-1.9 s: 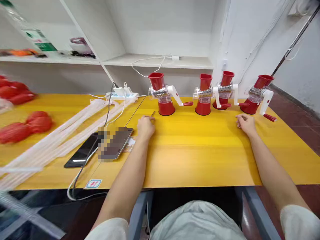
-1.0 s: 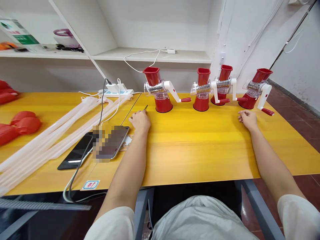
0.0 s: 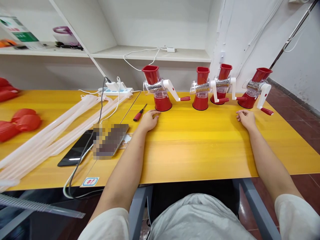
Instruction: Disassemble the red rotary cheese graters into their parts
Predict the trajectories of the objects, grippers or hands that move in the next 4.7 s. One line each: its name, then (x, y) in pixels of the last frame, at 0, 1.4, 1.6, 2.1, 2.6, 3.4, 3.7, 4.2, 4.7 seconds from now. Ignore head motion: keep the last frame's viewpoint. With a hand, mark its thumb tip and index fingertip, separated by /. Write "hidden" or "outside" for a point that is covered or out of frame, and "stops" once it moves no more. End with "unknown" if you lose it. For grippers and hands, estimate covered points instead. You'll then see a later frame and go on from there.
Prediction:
clear grater body with red base: (201, 95) (201, 95) (201, 95) (201, 95) (202, 96) (201, 120) (198, 132) (201, 135) (202, 134)
red food pusher: (202, 75) (202, 75) (202, 75) (202, 75) (203, 75) (203, 97) (199, 109) (204, 113) (207, 113)
perforated metal grating drum: (201, 87) (201, 87) (201, 87) (202, 88) (202, 88) (202, 113) (198, 126) (202, 130) (203, 130)
white crank with red grip: (215, 93) (215, 93) (215, 93) (215, 92) (215, 93) (220, 115) (219, 126) (223, 129) (225, 130)
left hand: (157, 116)/(161, 113) (158, 116)/(161, 113) (158, 116)/(161, 113) (158, 116)/(161, 113) (158, 117)/(161, 114) (159, 116)/(161, 113) (161, 108)/(162, 111) (187, 140)/(195, 115) (191, 136)/(195, 116)
right hand: (237, 110)/(236, 113) (208, 112)/(212, 104) (199, 111)/(205, 98) (194, 100)/(205, 90) (195, 101)/(204, 93) (193, 126)/(202, 116) (191, 139)/(199, 127) (192, 146)/(199, 133) (224, 153)/(218, 139)

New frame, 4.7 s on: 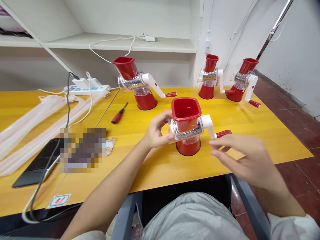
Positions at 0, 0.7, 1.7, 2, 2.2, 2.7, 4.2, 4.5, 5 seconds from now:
red food pusher: (186, 113) (197, 39) (192, 98) (191, 101) (191, 100) (184, 99) stops
left hand: (176, 138)/(179, 115) (175, 137)/(180, 114) (173, 138)/(179, 116) (173, 139)/(179, 115) (173, 139)/(179, 114) (173, 141)/(178, 115) (152, 109)/(135, 101) (157, 106)/(153, 110) (180, 139)/(177, 131)
right hand: (211, 155)/(204, 141) (208, 49)/(193, 12) unknown

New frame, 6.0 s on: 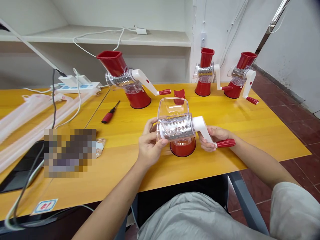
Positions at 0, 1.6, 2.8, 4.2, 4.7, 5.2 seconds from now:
clear grater body with red base: (179, 133) (178, 132) (178, 132) (178, 132) (178, 132) (178, 125)
red food pusher: (179, 97) (179, 97) (179, 97) (176, 87) (172, 87) (172, 87)
perforated metal grating drum: (176, 127) (146, 135) (193, 88) (183, 85) stops
white crank with red grip: (206, 134) (208, 121) (205, 134) (205, 134) (205, 134) (202, 125)
left hand: (169, 140)/(170, 139) (141, 132)/(145, 130) (175, 90)/(176, 100) (173, 91)/(173, 88) (150, 114)/(153, 100) (186, 147)/(179, 130)
right hand: (208, 129)/(206, 142) (205, 118)/(203, 125) (186, 93)/(193, 78) (184, 92)/(188, 77) (198, 125)/(200, 126) (202, 130)/(204, 129)

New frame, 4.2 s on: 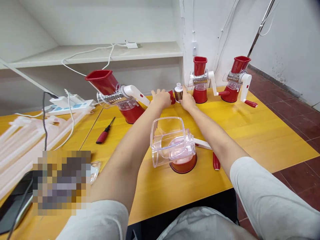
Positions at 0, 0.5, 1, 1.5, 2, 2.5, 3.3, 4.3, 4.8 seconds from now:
clear grater body with red base: (176, 148) (176, 148) (177, 139) (172, 117) (168, 118) stops
white crank with red grip: (205, 145) (205, 145) (203, 135) (204, 125) (175, 154) (169, 178) (176, 176) (174, 170) (170, 171)
left hand: (170, 100)/(169, 98) (146, 131)/(148, 115) (188, 161)/(179, 143) (180, 140)/(169, 130) (171, 163)/(168, 148) (166, 151)/(176, 145) (178, 148)/(181, 153) (165, 158)/(175, 142) (182, 182)/(179, 158)
right hand: (181, 100)/(183, 85) (199, 136)/(201, 135) (203, 140)/(205, 137) (201, 126)/(201, 125) (179, 166)/(181, 148) (177, 161)/(177, 150) (176, 164)/(183, 158) (183, 143)/(187, 145) (177, 166)/(177, 166)

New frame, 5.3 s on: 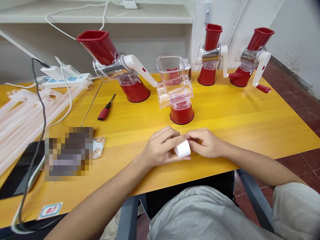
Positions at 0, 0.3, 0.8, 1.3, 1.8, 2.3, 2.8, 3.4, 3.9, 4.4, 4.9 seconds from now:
white crank with red grip: (182, 148) (183, 147) (182, 148) (180, 150) (183, 152) (182, 142) (178, 144) (179, 145) (177, 144) (178, 150) (178, 158)
left hand: (191, 155)/(189, 138) (191, 152)/(190, 137) (189, 150)/(186, 139) (191, 161)/(186, 142) (191, 160)/(187, 144) (191, 153)/(184, 127) (184, 136)/(183, 137) (184, 133)/(187, 141) (183, 131)/(186, 141) unknown
right hand: (182, 145)/(188, 147) (182, 145)/(191, 146) (182, 145)/(191, 146) (184, 151)/(183, 150) (184, 149)/(189, 152) (186, 133)/(190, 144) (188, 129)/(189, 126) (185, 132)/(189, 132) (186, 131)/(189, 130) (186, 147)/(185, 134) (185, 150)/(187, 140)

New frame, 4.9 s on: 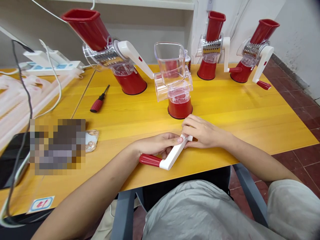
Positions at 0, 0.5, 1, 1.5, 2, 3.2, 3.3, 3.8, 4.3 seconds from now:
white crank with red grip: (175, 153) (175, 154) (176, 143) (163, 130) (175, 141) (176, 139) (174, 139) (178, 142) (180, 145)
left hand: (187, 138)/(182, 149) (188, 141)/(181, 150) (178, 143)/(184, 138) (176, 146)/(172, 123) (186, 142)/(186, 128) (180, 135)/(182, 129) (180, 136)/(183, 130) (185, 140)/(188, 130) (185, 141)/(189, 133)
right hand: (183, 145)/(185, 135) (182, 146)/(185, 137) (186, 141)/(184, 120) (191, 128)/(194, 120) (183, 148)/(190, 141) (188, 139)/(185, 136) (190, 137)/(190, 134) (184, 148)/(186, 146) (182, 151)/(190, 148)

